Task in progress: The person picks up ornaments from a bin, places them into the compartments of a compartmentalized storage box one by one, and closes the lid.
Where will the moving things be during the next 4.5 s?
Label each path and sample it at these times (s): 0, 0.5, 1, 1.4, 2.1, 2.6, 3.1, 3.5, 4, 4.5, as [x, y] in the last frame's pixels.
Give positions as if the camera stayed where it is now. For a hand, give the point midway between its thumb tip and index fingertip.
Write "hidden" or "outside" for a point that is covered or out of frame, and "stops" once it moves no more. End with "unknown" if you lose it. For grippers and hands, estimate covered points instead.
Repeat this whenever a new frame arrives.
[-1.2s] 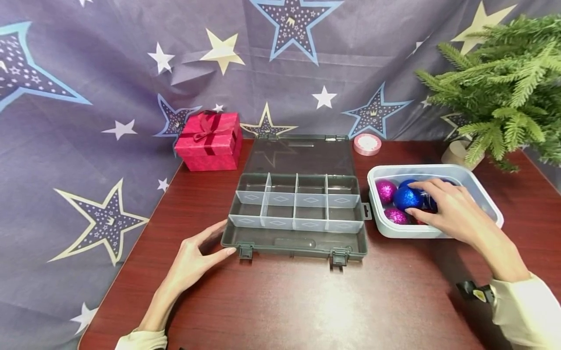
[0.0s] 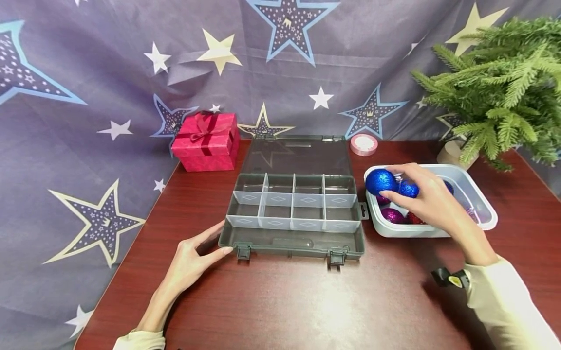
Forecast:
blue glitter ball ornament: [381, 183] [354, 180] [341, 179] [339, 187] stops
shiny dark blue ball ornament: [434, 199] [434, 199] [434, 199] [434, 199] [434, 199] [434, 199] [436, 199] [432, 201] [431, 195] [414, 190]
right hand: [378, 183] [350, 179] [336, 177] [338, 180] [380, 184] [417, 189] [426, 195] [424, 197] [423, 193] [408, 189]

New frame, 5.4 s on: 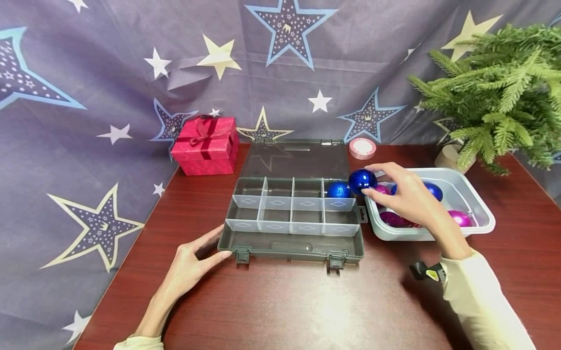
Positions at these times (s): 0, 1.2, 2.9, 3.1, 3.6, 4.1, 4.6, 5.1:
shiny dark blue ball ornament: [362, 182] [315, 182] [306, 192] stops
red sequin ball ornament: [414, 223] [414, 223] [414, 223] [414, 223] [416, 215] [415, 214] [415, 213] [411, 202]
right hand: [359, 181] [311, 181] [393, 189] [404, 196] [410, 206] [407, 211] [405, 209] [405, 200]

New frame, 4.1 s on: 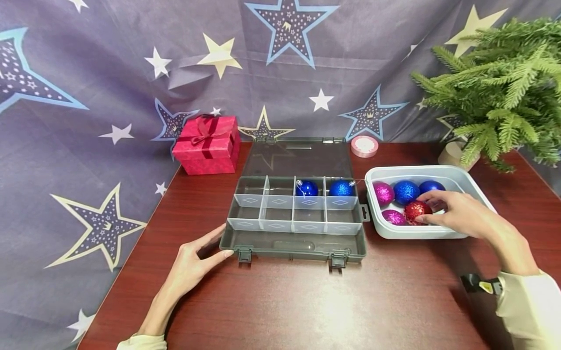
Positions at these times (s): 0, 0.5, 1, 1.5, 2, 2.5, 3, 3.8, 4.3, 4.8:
red sequin ball ornament: [417, 213] [417, 212] [413, 201] [403, 192] [387, 183] [365, 181] [345, 179] [313, 177] [293, 176] [283, 177]
right hand: [409, 209] [408, 208] [407, 199] [398, 189] [382, 179] [359, 177] [339, 175] [306, 175] [286, 174] [275, 174]

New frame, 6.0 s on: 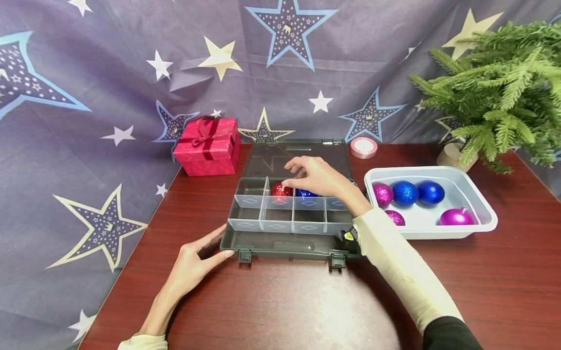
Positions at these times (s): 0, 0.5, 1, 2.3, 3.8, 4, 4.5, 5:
blue glitter ball ornament: [404, 193] [404, 193] hidden [403, 192] [404, 187] [401, 184] [384, 175] [355, 173]
right hand: [279, 176] [312, 174] [355, 175] [400, 189] [398, 186] [396, 181] [380, 173] [350, 172]

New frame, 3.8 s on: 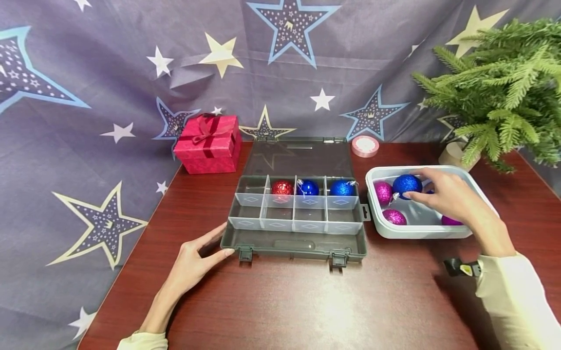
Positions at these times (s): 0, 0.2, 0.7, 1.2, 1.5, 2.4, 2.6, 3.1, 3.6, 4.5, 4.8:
blue glitter ball ornament: [407, 187] [404, 183] [387, 174] [358, 172] [343, 172] [294, 172] [284, 173] [269, 173] [256, 173] [253, 187] [253, 187]
right hand: [400, 186] [398, 181] [382, 172] [352, 171] [336, 171] [289, 171] [278, 171] [262, 171] [250, 172] [272, 170] [295, 172]

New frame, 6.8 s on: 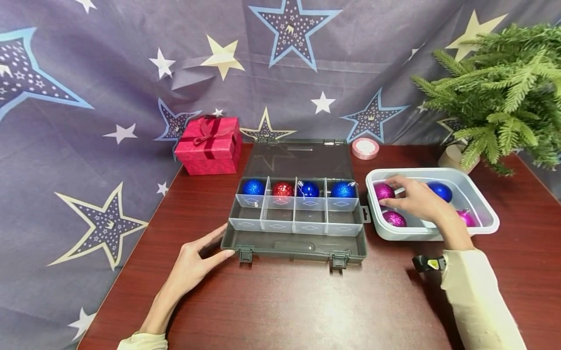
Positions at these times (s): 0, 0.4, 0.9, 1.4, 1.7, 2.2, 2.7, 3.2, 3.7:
magenta glitter ball ornament: [384, 194] [385, 193] [390, 190] [387, 185] [381, 184] [362, 190] [349, 199] [342, 214] [342, 214]
right hand: [375, 193] [377, 191] [384, 188] [385, 182] [379, 181] [357, 187] [343, 197] [345, 194] [368, 191]

